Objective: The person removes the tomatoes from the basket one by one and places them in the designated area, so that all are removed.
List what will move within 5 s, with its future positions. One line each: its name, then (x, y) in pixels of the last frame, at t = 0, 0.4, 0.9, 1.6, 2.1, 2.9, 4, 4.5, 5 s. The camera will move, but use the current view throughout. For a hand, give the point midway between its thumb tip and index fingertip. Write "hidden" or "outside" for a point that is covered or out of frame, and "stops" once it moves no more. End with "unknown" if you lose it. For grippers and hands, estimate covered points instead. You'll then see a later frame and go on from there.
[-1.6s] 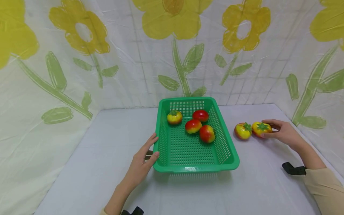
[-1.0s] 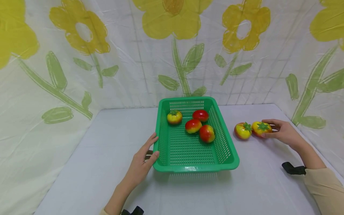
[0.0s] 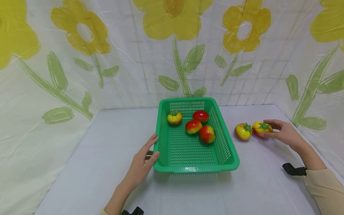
right hand: (260, 127) (262, 125) (262, 122) (264, 118) (258, 117) (249, 117) (229, 120) (224, 122) (216, 125)

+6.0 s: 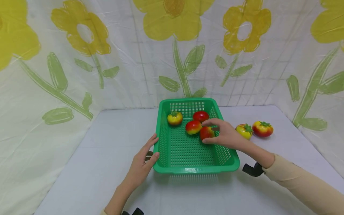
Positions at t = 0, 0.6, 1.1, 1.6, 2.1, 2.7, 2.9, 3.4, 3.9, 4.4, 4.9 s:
yellow-red tomato with green stem: (207, 135) (206, 135) (204, 135) (202, 134) (203, 133) (203, 132) (203, 133) (202, 133) (201, 133) (196, 137) (192, 139)
right hand: (201, 133) (199, 134) (197, 133) (197, 132) (198, 132) (199, 131) (197, 131) (200, 130) (196, 132) (192, 137) (189, 138)

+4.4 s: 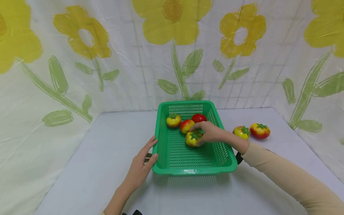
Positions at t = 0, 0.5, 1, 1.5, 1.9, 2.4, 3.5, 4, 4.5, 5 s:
yellow-red tomato with green stem: (194, 139) (191, 140) (190, 138) (189, 134) (189, 132) (190, 131) (191, 126) (201, 124) (211, 122) (216, 124)
right hand: (190, 139) (188, 140) (187, 139) (186, 135) (186, 133) (186, 131) (188, 127) (198, 124) (208, 121) (214, 123)

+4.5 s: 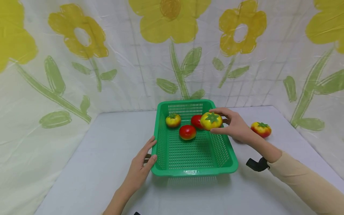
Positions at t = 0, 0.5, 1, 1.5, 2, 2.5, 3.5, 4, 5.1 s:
yellow-red tomato with green stem: (211, 121) (216, 124) (224, 124) (226, 124) (229, 123) (233, 123) (239, 124) (241, 123) (270, 125)
right hand: (208, 121) (214, 123) (222, 123) (224, 123) (227, 123) (230, 123) (236, 122) (238, 122) (267, 123)

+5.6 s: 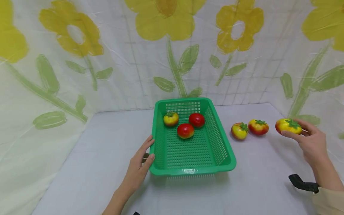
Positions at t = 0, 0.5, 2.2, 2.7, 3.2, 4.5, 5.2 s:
yellow-red tomato with green stem: (289, 127) (283, 127) (279, 126) (279, 126) (278, 126) (279, 129) (279, 129)
right hand: (285, 124) (282, 125) (281, 124) (280, 124) (279, 123) (289, 115) (274, 110)

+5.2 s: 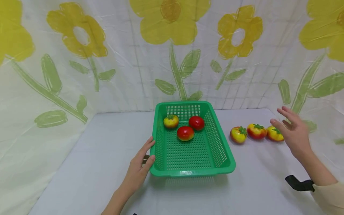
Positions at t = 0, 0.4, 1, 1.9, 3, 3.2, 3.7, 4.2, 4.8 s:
mostly red tomato: (185, 134) (185, 134) (185, 134) (185, 134) (185, 134) (185, 134) (185, 134) (186, 134) (178, 138)
right hand: (273, 114) (251, 118) (228, 127) (204, 116) (186, 110) (185, 111) (181, 119) (180, 125) (173, 134)

